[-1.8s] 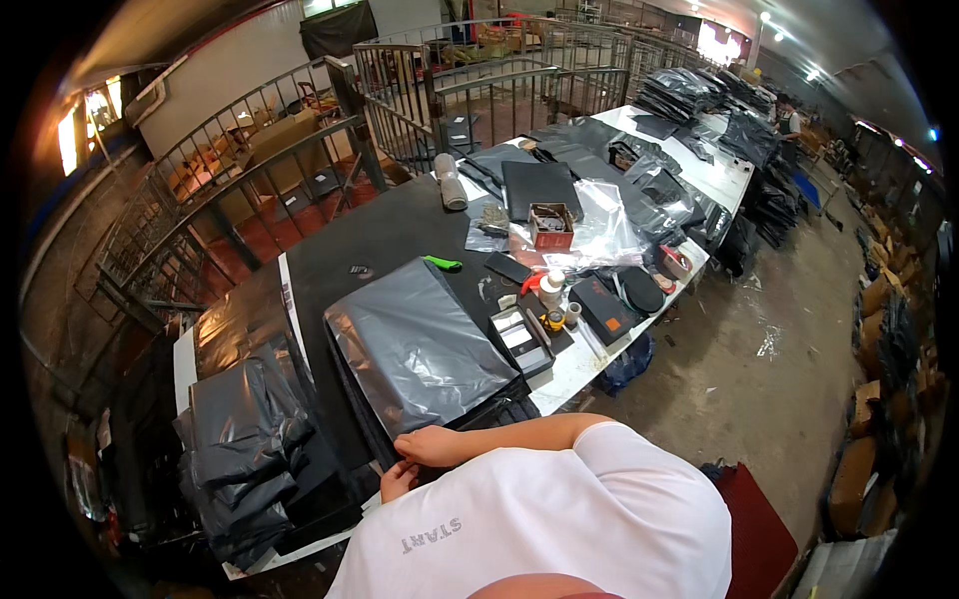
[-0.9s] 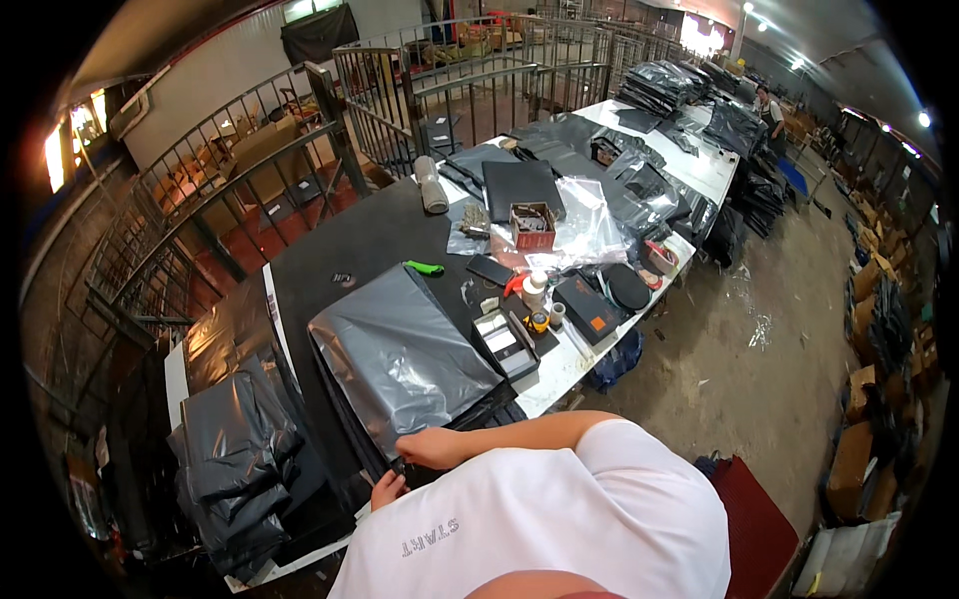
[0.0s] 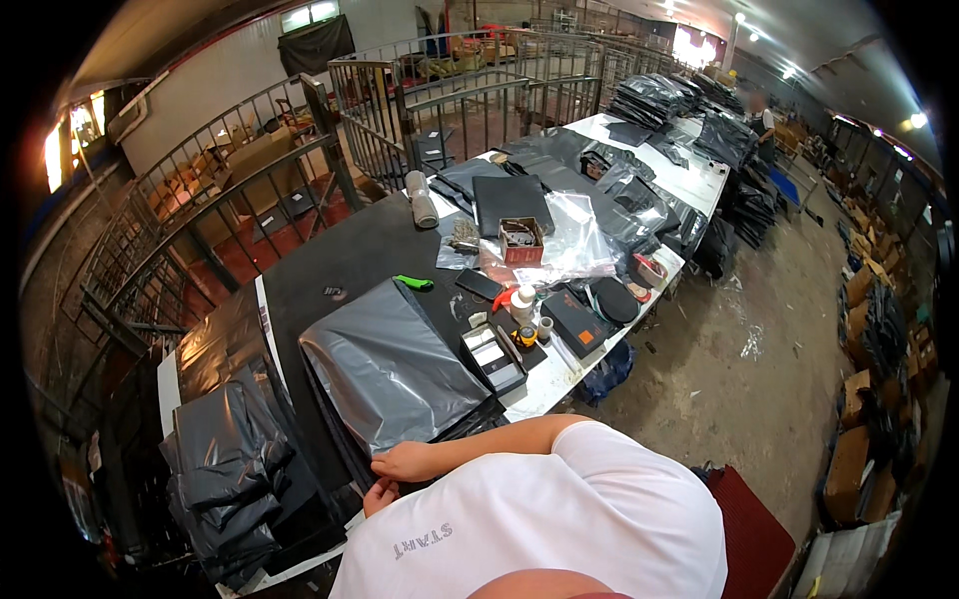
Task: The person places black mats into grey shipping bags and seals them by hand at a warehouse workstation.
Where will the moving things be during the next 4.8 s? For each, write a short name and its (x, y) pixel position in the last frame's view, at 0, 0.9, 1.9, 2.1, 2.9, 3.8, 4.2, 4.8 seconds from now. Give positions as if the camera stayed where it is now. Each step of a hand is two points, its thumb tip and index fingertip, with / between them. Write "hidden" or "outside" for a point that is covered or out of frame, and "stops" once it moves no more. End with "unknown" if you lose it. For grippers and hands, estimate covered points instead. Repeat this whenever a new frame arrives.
grey shipping bag: (393, 367) (388, 369) (393, 387) (395, 377) (384, 388) (247, 402) (222, 449) (225, 436)
left hand: (394, 484)/(396, 476) (405, 488)/(406, 483) (365, 487)/(354, 450) (379, 472)/(393, 444) (419, 458)/(407, 427) (223, 422)/(225, 426) (259, 480)/(246, 488) (448, 488)/(437, 452)
right hand: (390, 481)/(388, 472) (404, 480)/(398, 473) (611, 400)/(606, 392) (502, 391)/(471, 385) (445, 439)/(422, 410) (488, 397)/(483, 396) (510, 357)/(504, 354) (509, 353)/(510, 353)

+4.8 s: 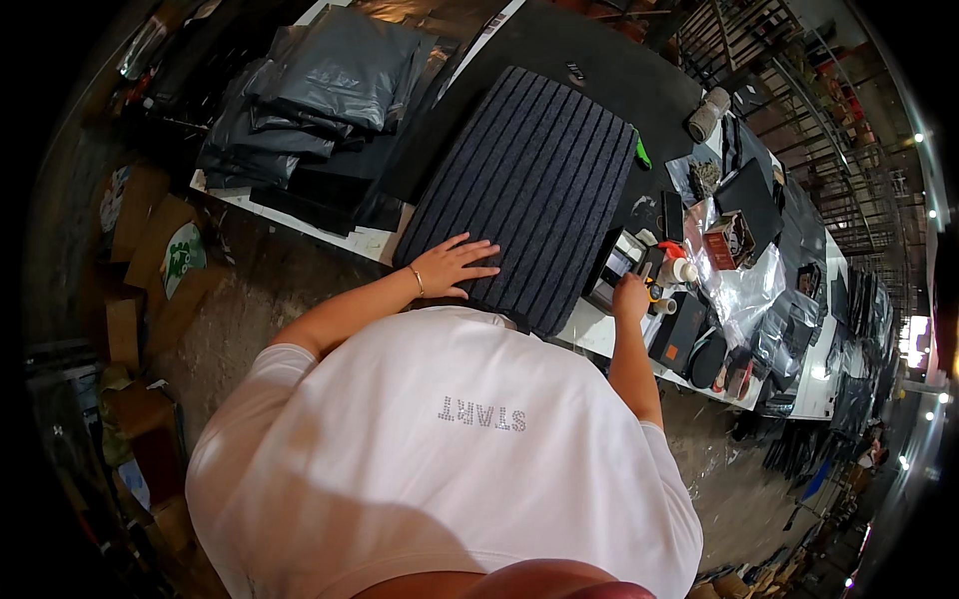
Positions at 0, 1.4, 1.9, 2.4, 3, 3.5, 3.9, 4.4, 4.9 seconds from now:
grey shipping bag: hidden hidden hidden (309, 124) (498, 143) (460, 168) (524, 148) (537, 165) (562, 138)
black ribbed mat: (521, 195) (523, 172) (513, 214) (533, 217) (608, 202) (541, 268) (543, 253) (545, 279) (532, 232)
left hand: (466, 299)/(497, 269) (492, 262)/(490, 242) (342, 184)/(352, 162) (343, 131)/(349, 122) (514, 84)/(520, 74) (515, 210)/(520, 210) (478, 177)/(509, 167) (532, 231)/(579, 213) (491, 200)/(479, 190)
right hand: (624, 279)/(623, 280) (517, 294)/(540, 227) (534, 290)/(563, 271) (532, 293)/(563, 274) (580, 274)/(603, 278) (577, 352)/(590, 325) (584, 316)/(603, 301) (566, 299)/(592, 287) (577, 225)/(593, 219)

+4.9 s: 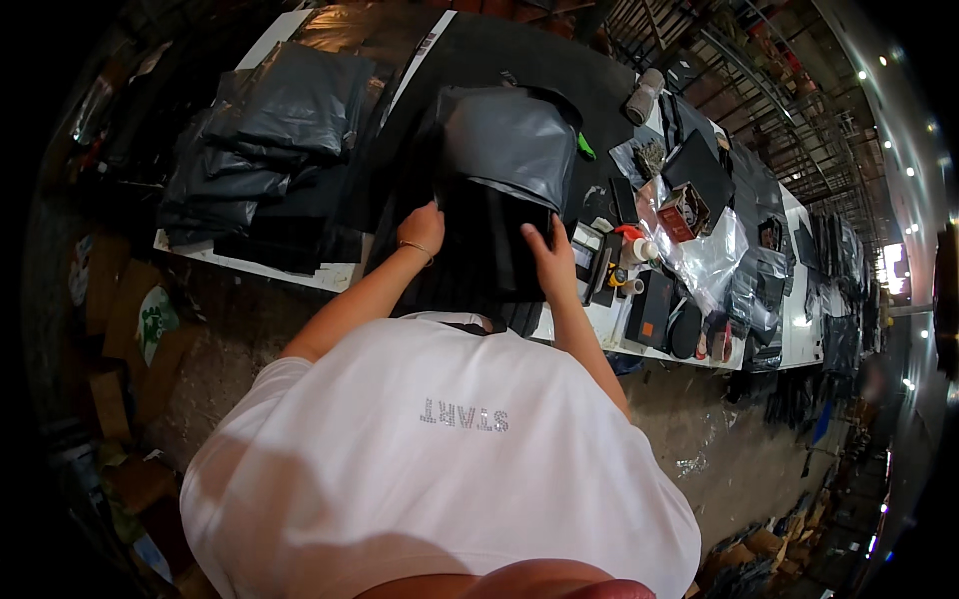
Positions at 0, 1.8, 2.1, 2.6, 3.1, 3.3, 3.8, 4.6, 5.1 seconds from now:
grey shipping bag: (506, 144) (478, 191) (487, 197) (479, 214) (475, 194) (472, 188) (474, 183) (327, 83) (294, 101)
left hand: (447, 216)/(433, 208) (397, 284)/(394, 287) (398, 287)/(403, 286) (361, 261)/(384, 225) (388, 269)/(405, 253) (403, 215)/(395, 223) (428, 247)/(431, 212) (283, 88)/(281, 94) (403, 245)/(413, 215)
right hand: (534, 225)/(548, 217) (474, 263)/(477, 255) (398, 287)/(402, 278) (600, 414)/(599, 408) (537, 309)/(521, 282) (541, 267)/(542, 263) (479, 268)/(497, 228) (558, 276)/(554, 270) (588, 279)/(593, 258)

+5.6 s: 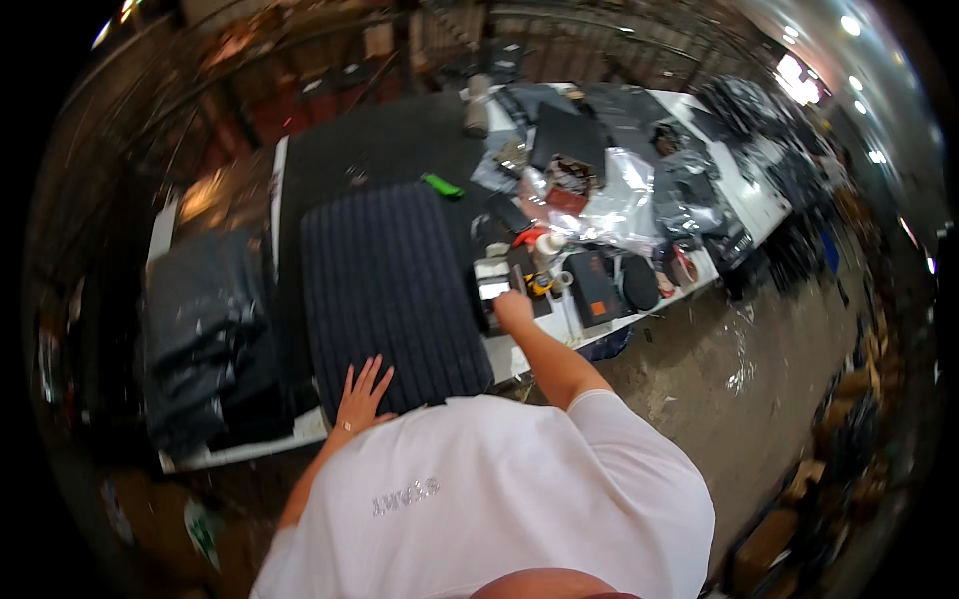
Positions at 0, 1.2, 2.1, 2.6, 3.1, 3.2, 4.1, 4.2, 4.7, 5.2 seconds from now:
grey shipping bag: hidden hidden hidden hidden (249, 338) (237, 333) (337, 321) (344, 304) (357, 318) (396, 256)
black ribbed mat: (390, 299) (387, 293) (388, 282) (416, 325) (418, 323) (413, 321) (457, 352) (451, 348) (497, 366) (447, 340)
small white label: (494, 291) (406, 297) hidden hidden hidden hidden hidden hidden hidden hidden
left hand: (394, 418)/(391, 369) (390, 366)/(384, 369) (399, 388)/(393, 358) (269, 385)/(268, 369) (226, 346)/(229, 336) (217, 341)/(217, 327) (368, 339)/(370, 324) (356, 324)/(364, 312) (485, 346)/(493, 337) (375, 328)/(373, 325)
right hand: (504, 309)/(505, 309) (441, 383)/(424, 336) (434, 381)/(408, 309) (464, 365)/(469, 330) (463, 367)/(470, 331) (459, 366)/(467, 331) (536, 367)/(531, 346) (522, 362)/(516, 338) (497, 358)/(498, 330) (450, 319)/(478, 302)

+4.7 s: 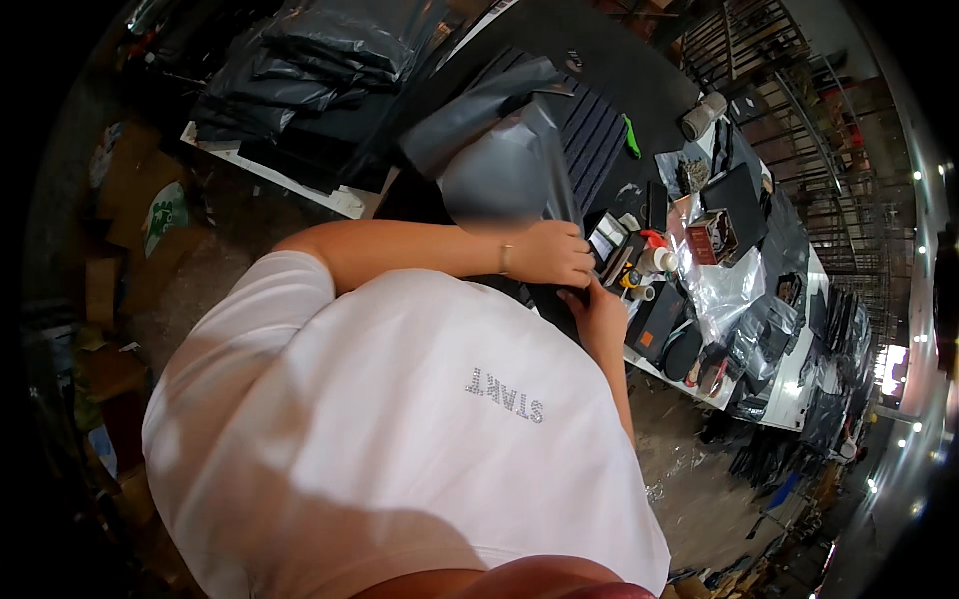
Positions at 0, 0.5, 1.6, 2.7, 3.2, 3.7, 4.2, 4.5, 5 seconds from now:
grey shipping bag: (494, 157) (559, 143) (538, 135) (509, 178) (512, 174) (508, 171) (496, 159) (446, 123) (346, 12)
black ribbed mat: (547, 299) (526, 242) hidden hidden hidden hidden hidden hidden hidden
left hand: (572, 278)/(583, 278) (483, 179)/(483, 174) (450, 165)/(449, 162) (402, 235)/(409, 224) (408, 196)/(447, 194) (429, 173)/(438, 146) (423, 166)/(408, 153) (400, 133)/(395, 123) outside
right hand: (563, 295)/(582, 276) (557, 231)/(584, 240) (579, 237)/(581, 240) (562, 395)/(562, 394) (548, 276)/(537, 252) (548, 249)/(565, 227) (511, 257)/(523, 245) (456, 203)/(451, 197) (579, 293)/(575, 287)

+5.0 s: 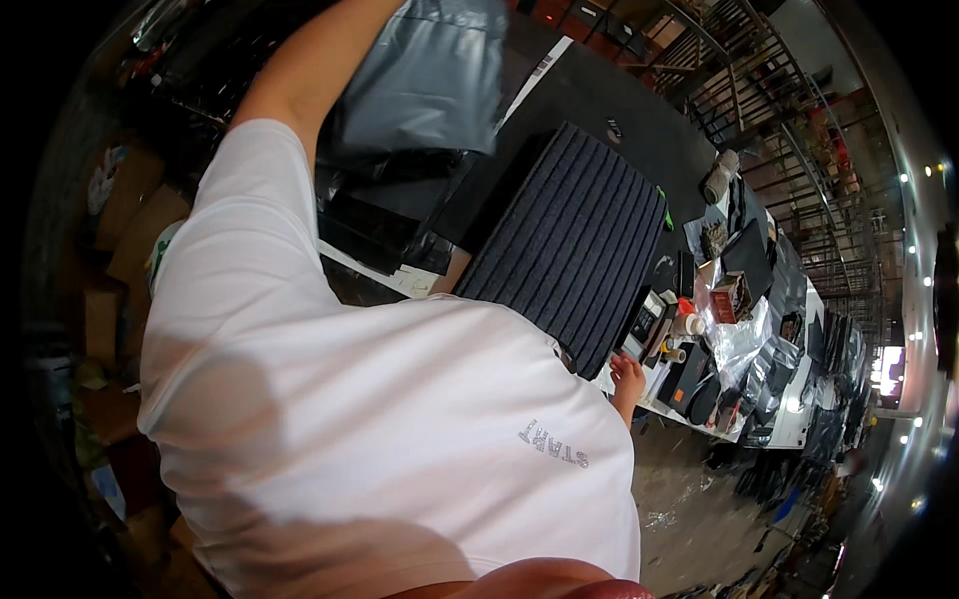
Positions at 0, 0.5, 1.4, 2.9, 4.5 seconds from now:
grey shipping bag: (420, 78) (478, 114) stops
black ribbed mat: (566, 240) (566, 240) (564, 248) (564, 294) (670, 334)
left hand: outside (504, 340)/(544, 311) (527, 313)/(523, 308) (401, 207)/(411, 190) (615, 256)/(631, 246)
right hand: (624, 357)/(619, 351) (642, 338)/(642, 327) (620, 296)/(640, 277) (582, 362)/(608, 336) (662, 381)/(680, 378)

